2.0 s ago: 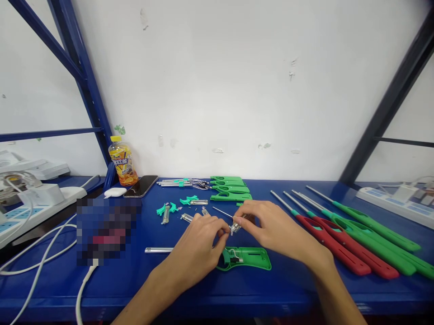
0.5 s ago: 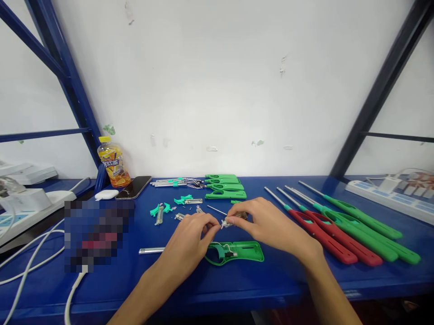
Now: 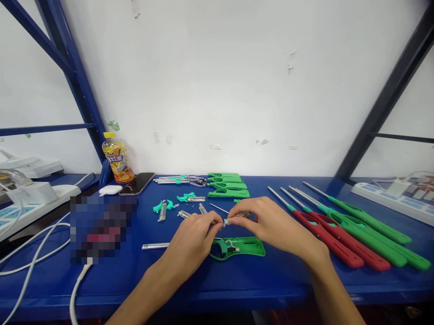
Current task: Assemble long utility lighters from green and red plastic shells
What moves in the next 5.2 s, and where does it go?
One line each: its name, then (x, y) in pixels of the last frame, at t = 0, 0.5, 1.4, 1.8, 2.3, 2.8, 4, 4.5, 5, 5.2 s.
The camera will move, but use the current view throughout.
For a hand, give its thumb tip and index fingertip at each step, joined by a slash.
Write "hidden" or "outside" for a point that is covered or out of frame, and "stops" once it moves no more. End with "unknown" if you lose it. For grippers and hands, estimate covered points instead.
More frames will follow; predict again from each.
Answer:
clear lighter gas tank: (230, 220) (229, 222) (229, 223) (230, 221) (232, 222) (230, 220) (236, 223) (240, 222) (244, 225) (243, 225)
left hand: (219, 224)/(223, 229) (220, 226)/(225, 230) (218, 225)/(221, 231) (221, 226)/(224, 230) (224, 228)/(226, 229) (219, 223)/(222, 228) (220, 255)/(218, 241) (215, 249)/(218, 241) (214, 247)/(218, 239) (214, 246)/(218, 237)
right hand: (229, 218)/(228, 225) (230, 219)/(228, 226) (230, 222)/(228, 224) (230, 218)/(228, 224) (231, 214)/(231, 225) (232, 215)/(229, 221) (232, 217)/(231, 224) (236, 228)/(232, 228) (238, 230)/(239, 232) (238, 227)/(237, 231)

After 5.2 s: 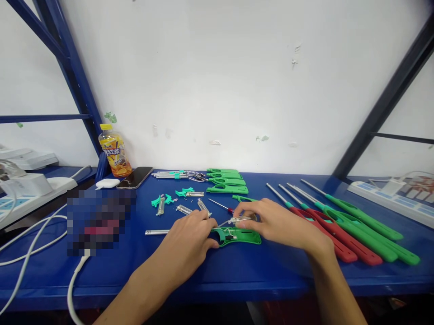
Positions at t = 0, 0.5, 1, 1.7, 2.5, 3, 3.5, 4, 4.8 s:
clear lighter gas tank: (241, 219) (242, 228) (242, 228) (241, 230) (240, 231) (245, 230) stops
green lighter shell cover: (245, 199) (245, 199) (245, 199) (245, 199) (245, 199) (245, 199) (259, 205) (260, 207) (238, 221)
left hand: (213, 240)/(216, 231) (214, 239)/(219, 237) (214, 239)/(223, 233) (214, 238)/(222, 234) (211, 237)/(232, 236) (212, 236)/(231, 234) (216, 237)/(230, 231) (214, 240)/(229, 232) (203, 217)/(212, 218)
right hand: (237, 222)/(236, 225) (239, 232)/(234, 233) (245, 231)/(234, 231) (248, 231)/(237, 232) (246, 229)/(240, 238) (249, 215)/(240, 214) (266, 213)/(259, 203) (268, 213)/(269, 211) (245, 225)/(244, 219)

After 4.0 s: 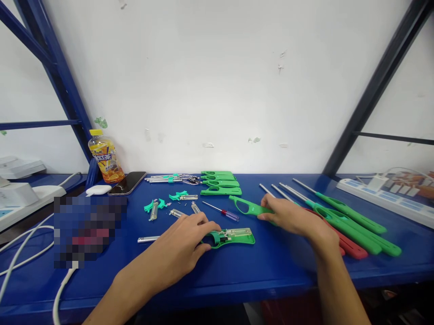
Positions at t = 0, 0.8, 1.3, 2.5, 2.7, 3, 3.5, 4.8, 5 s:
green lighter body with metal nozzle: (217, 238) (215, 240) (214, 240) (214, 240) (214, 240) (214, 242) (216, 243) (223, 223) (224, 222)
green lighter shell cover: (253, 208) (230, 223) (227, 235) (227, 235) (227, 235) (227, 236) (227, 238) (241, 221) (241, 221)
left hand: (208, 243)/(222, 235) (196, 221)/(206, 221) (194, 233)/(201, 235) (193, 233)/(193, 244) (194, 232)/(193, 244) (194, 233)/(194, 245) (193, 232)/(193, 246) (193, 221)/(198, 215) (199, 218)/(203, 221)
right hand: (262, 214)/(263, 212) (238, 227)/(237, 221) (232, 241)/(230, 233) (229, 242)/(227, 234) (229, 242)/(228, 234) (230, 245)/(228, 236) (234, 245)/(231, 236) (244, 230)/(253, 235) (242, 228)/(246, 234)

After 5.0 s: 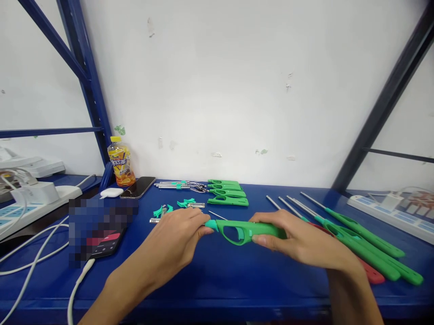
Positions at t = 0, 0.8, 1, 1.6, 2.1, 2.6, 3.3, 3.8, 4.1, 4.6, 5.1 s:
green lighter body with metal nozzle: (232, 232) (221, 231) (224, 233) (221, 226) (215, 232) (213, 250) (209, 250) (209, 250) (209, 250) (212, 252) (213, 252)
green lighter shell cover: (250, 231) (238, 231) (241, 233) (237, 226) (232, 231) (228, 247) (226, 248) (226, 248) (226, 248) (228, 249) (230, 252)
small screwdriver with red and clear handle: (220, 216) (220, 216) (220, 216) (220, 216) (220, 216) (220, 216) (233, 224) stops
left hand: (208, 226)/(211, 229) (200, 221)/(201, 231) (204, 223)/(204, 235) (199, 223)/(205, 220) (213, 241)/(212, 238) (210, 253)/(206, 254) (191, 227)/(195, 234) (186, 227)/(198, 227) (193, 224)/(194, 230) (188, 226)/(190, 233) (197, 223)/(197, 229)
right hand: (250, 239)/(255, 245) (237, 234)/(242, 242) (242, 233)/(241, 236) (239, 232)/(242, 238) (245, 234)/(239, 231) (242, 228)/(235, 226) (243, 231)/(238, 233) (241, 230)/(239, 233) (248, 233)/(241, 232) (236, 255)/(237, 246) (241, 266)/(245, 254)

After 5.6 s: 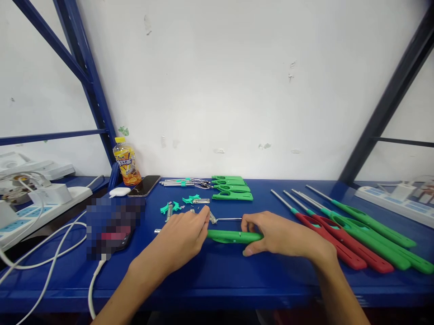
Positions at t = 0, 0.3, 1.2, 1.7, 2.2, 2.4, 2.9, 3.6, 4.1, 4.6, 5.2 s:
green lighter body with metal nozzle: (220, 237) (217, 241) (219, 246) (219, 246) (219, 246) (219, 246) (219, 246) (219, 246) (219, 246) (219, 246) (213, 245)
small screwdriver with red and clear handle: (239, 218) (239, 218) (244, 220) (250, 203) (249, 202) (249, 205) (248, 203) (251, 203) (255, 206) (267, 215) (277, 227)
left hand: (205, 223)/(206, 224) (202, 230)/(206, 232) (215, 226)/(213, 233) (214, 225)/(213, 230) (210, 224)/(215, 228) (213, 221)/(216, 229) (212, 224)/(216, 231) (217, 223)/(219, 230) (220, 223)/(222, 230) (240, 235)/(240, 243) (260, 250)/(263, 259)
right hand: (245, 256)/(248, 239) (240, 251)/(246, 245) (252, 222)/(258, 227) (261, 191)/(261, 194) (262, 190)/(262, 192) (262, 190)/(262, 192) (263, 189)/(262, 191) (265, 190)/(266, 190) (266, 191)/(271, 192) (269, 194)/(276, 197) (265, 207)/(274, 215)

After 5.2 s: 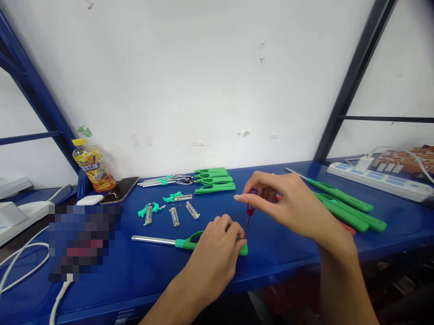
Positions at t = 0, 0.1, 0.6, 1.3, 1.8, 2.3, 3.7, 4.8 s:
green lighter body with metal nozzle: (193, 242) (193, 241) (189, 248) (185, 245) stops
small screwdriver with red and clear handle: (249, 215) (249, 215) (244, 217) (241, 211) (237, 208) (236, 210) (239, 211) (237, 215)
left hand: (241, 239)/(244, 246) (240, 239)/(244, 247) (234, 250)/(241, 240) (229, 242)/(236, 235) stops
right hand: (237, 196)/(247, 203) (234, 199)/(244, 205) (229, 205)/(240, 214) (233, 189)/(228, 192) (232, 186)/(236, 196) (236, 185)/(227, 199) (228, 198)/(248, 197) (234, 195)/(232, 207)

